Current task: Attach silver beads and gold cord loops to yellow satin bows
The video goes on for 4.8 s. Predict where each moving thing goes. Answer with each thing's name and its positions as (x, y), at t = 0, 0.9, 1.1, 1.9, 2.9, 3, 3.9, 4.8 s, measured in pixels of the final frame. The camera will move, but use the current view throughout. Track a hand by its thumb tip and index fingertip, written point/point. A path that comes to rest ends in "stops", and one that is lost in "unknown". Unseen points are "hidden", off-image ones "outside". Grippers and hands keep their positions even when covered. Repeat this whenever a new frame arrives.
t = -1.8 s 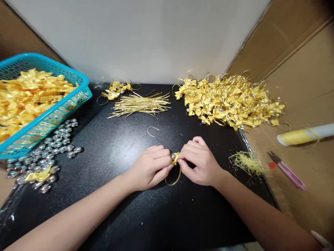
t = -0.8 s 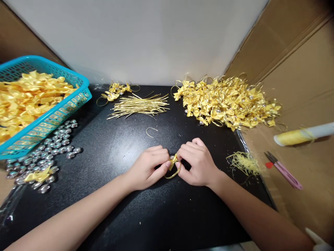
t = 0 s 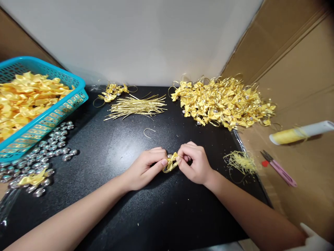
yellow satin bow with silver bead and gold loop: (172, 160) (169, 153) (168, 152) (167, 150) (170, 156) stops
left hand: (170, 161)/(161, 173) (166, 150)/(162, 164) (164, 149)/(161, 163) (162, 148)/(159, 163) (166, 157)/(166, 164) (166, 158)/(162, 162) (160, 158)/(163, 159) (164, 155)/(164, 161)
right hand: (177, 158)/(183, 164) (174, 149)/(177, 159) (174, 153)/(179, 161) (169, 156)/(170, 165) (178, 153)/(176, 163) (177, 153)/(177, 163) (180, 153)/(177, 162) (177, 154)/(176, 151)

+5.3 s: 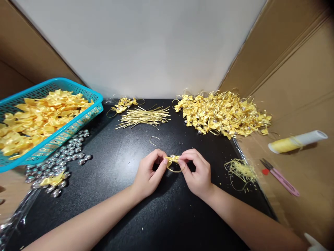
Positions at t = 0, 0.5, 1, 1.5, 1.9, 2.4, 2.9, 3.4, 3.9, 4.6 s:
yellow satin bow with silver bead and gold loop: (173, 160) (172, 163) (194, 149) (195, 153) (192, 150) (201, 154) (190, 150) hidden hidden hidden
left hand: (168, 159)/(167, 164) (172, 168)/(171, 162) (162, 159)/(165, 152) (172, 167)/(174, 163) (190, 159)/(195, 159) (197, 154)/(191, 161) (199, 155)/(187, 156) (177, 162)/(174, 158) (176, 161)/(174, 161) (191, 195)/(199, 166)
right hand: (181, 160)/(179, 162) (180, 163)/(177, 165) (189, 146)/(189, 145) (191, 153)/(188, 153) (183, 150)/(184, 148) (201, 143)/(196, 141) (193, 140)/(188, 140) (232, 103)/(229, 102) (264, 88)/(267, 85) (202, 157)/(174, 149)

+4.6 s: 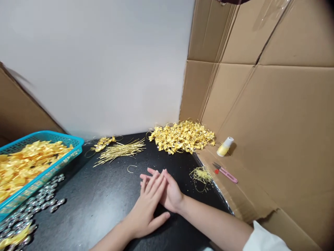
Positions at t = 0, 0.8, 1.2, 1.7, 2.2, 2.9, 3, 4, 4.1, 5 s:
plain yellow satin bow: (16, 238) (16, 238) (16, 238) (16, 238) (16, 238) (16, 238) (39, 228) (145, 188) (148, 188) (140, 189)
left hand: (165, 210)/(167, 180) (167, 203)/(149, 170) (173, 227)/(165, 193) (176, 243)/(179, 194) (144, 201)/(159, 188) (33, 246)/(44, 226) (36, 243)/(46, 227) (145, 185)/(150, 179) (147, 185)/(151, 179) (144, 190)/(145, 185)
right hand: (164, 169)/(147, 171) (159, 179)/(135, 182) (150, 226)/(141, 211) (154, 231)/(161, 221) (153, 198)/(151, 182) (160, 192)/(158, 192) (160, 193)/(158, 192) (152, 188)/(153, 183) (151, 187)/(152, 190) (148, 174)/(148, 171)

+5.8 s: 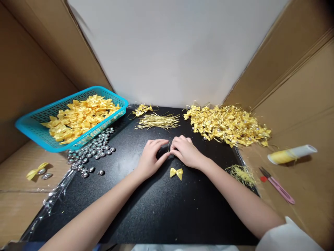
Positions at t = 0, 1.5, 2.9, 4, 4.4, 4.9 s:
short strand of yellow thread: (169, 144) hidden (180, 143) (183, 143) (183, 142) (192, 138)
left hand: (170, 154)/(171, 145) (186, 139)/(186, 139) (184, 139)/(180, 146) (181, 142)/(179, 147) (179, 142)/(177, 146) (177, 143)/(174, 147)
right hand: (170, 151)/(172, 153) (186, 137)/(187, 140) (181, 142)/(180, 144) (186, 142)/(185, 144) (189, 141)/(188, 144) (210, 130)/(210, 136)

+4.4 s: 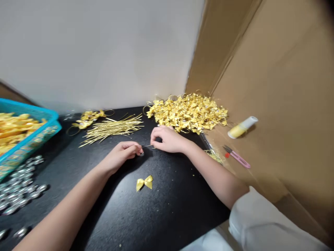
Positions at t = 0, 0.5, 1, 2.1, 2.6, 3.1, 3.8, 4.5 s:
short strand of yellow thread: (150, 146) (158, 138) (168, 148) (168, 148) hidden hidden hidden hidden
white spool of yellow thread: (243, 128) (243, 128) (243, 128) (243, 128) (243, 128) (243, 128) (244, 122) (166, 141)
left hand: (142, 148)/(142, 153) (141, 149)/(138, 154) (139, 149)/(139, 152) (142, 148)/(141, 154) (140, 149)/(140, 154) (143, 148)/(142, 154) (138, 148)/(139, 145) (139, 149)/(139, 152)
right hand: (153, 143)/(154, 147) (173, 126)/(174, 132) (236, 135)/(237, 142) (221, 167)/(212, 155) (193, 164)/(196, 147) (217, 154)/(212, 150) (245, 114)/(251, 109) (167, 136)/(162, 126)

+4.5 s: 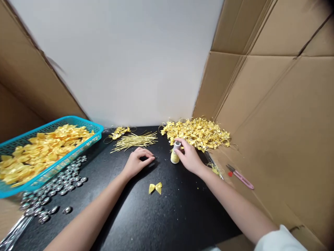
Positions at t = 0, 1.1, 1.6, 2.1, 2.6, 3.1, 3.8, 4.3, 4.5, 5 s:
thin sewing needle: hidden hidden hidden (167, 167) (169, 167) (168, 166) (166, 163) (165, 160) stops
red needle threader: (230, 174) (238, 198) (244, 178) (174, 160) (176, 165) (175, 165) (176, 165) (171, 167) stops
left hand: (155, 157)/(154, 160) (157, 162)/(152, 162) (163, 161)/(155, 162) (168, 168)/(164, 167) (169, 170)/(170, 171) (169, 169)/(170, 170) (164, 165)/(157, 166) (164, 161)/(157, 162) stops
right hand: (177, 149)/(174, 141) (237, 206)/(233, 197) (248, 179)/(246, 177) (172, 159)/(174, 162) (174, 165)/(173, 170) (174, 166)/(173, 170) (175, 167)/(173, 170) (170, 170)/(167, 173) stops

